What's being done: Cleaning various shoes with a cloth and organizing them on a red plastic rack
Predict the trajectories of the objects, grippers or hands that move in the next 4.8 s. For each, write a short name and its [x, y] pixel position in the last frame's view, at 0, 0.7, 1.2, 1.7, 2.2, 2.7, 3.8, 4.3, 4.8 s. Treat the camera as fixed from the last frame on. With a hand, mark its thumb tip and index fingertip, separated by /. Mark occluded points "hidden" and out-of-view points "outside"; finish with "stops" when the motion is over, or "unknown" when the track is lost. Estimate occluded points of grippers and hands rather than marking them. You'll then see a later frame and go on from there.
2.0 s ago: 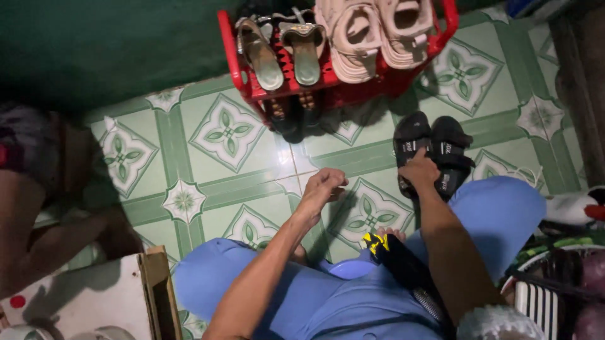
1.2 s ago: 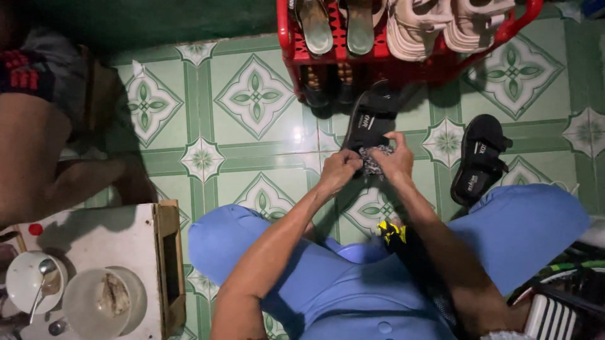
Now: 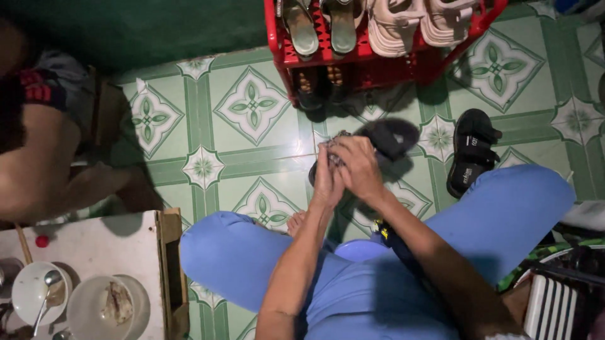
black strap sandal: [369, 151] [338, 151] [342, 161] [356, 170] [340, 160] [340, 162] [323, 146] [348, 142] [343, 159]
leopard-print cloth: [337, 151] [391, 153] [346, 153] [316, 163] [339, 162] [350, 159] [327, 164] [358, 147] [354, 161]
left hand: [321, 146]/[339, 142] [329, 141]/[336, 135] [361, 176]/[359, 175] [374, 195]/[375, 179] [360, 187]/[360, 186] [355, 177]/[358, 166] [286, 140]/[319, 129] [359, 157]/[360, 158] [341, 154]/[344, 155]
right hand: [341, 164]/[333, 148] [389, 151]/[392, 141] [348, 152]/[342, 140] [324, 170]/[310, 166] [354, 169]/[342, 155] [355, 161]/[350, 150] [354, 176]/[348, 164] [363, 140]/[351, 119] [365, 171]/[364, 160]

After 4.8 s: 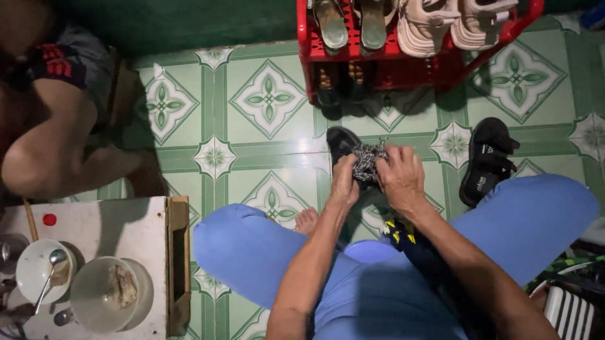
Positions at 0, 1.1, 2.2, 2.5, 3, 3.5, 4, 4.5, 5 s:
black strap sandal: [355, 159] [368, 148] [356, 159] [355, 169] [358, 163] [368, 150] [361, 160] [369, 157] [370, 166]
leopard-print cloth: [369, 161] [372, 157] [384, 155] [395, 149] [397, 142] [382, 140] [384, 146] [402, 137] [400, 152]
left hand: [354, 154]/[357, 155] [362, 163]/[354, 170] [359, 190]/[358, 186] [359, 196]/[352, 193] [355, 169]/[351, 178] [362, 155]/[360, 155] [356, 165]/[352, 158] [368, 177]/[366, 163] [369, 181]/[361, 173]
right hand: [378, 172]/[379, 161] [369, 148]/[373, 139] [388, 143]/[388, 143] [403, 139]/[404, 137] [403, 139]/[413, 130] [391, 142]/[390, 129] [398, 148]/[389, 137] [404, 140]/[400, 123] [371, 142]/[364, 132]

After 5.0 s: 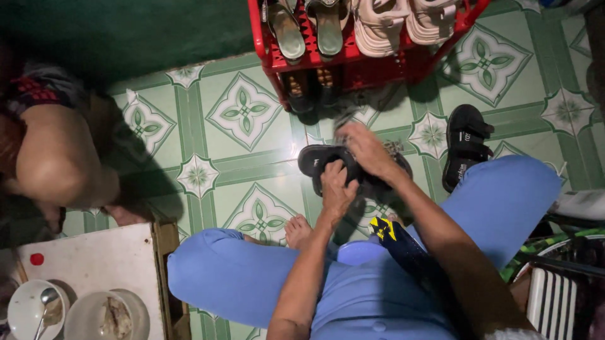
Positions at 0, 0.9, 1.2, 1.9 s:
black strap sandal: [352, 165] [361, 164] [322, 165] [315, 161]
leopard-print cloth: [378, 149] [354, 175] [359, 161] [363, 167]
left hand: [353, 181]/[345, 173] [331, 164]/[336, 165] [318, 162]/[329, 162] [329, 179]/[299, 174]
right hand: [348, 142]/[341, 134] [360, 173]/[349, 163] [376, 145]/[367, 141] [367, 164]/[371, 152]

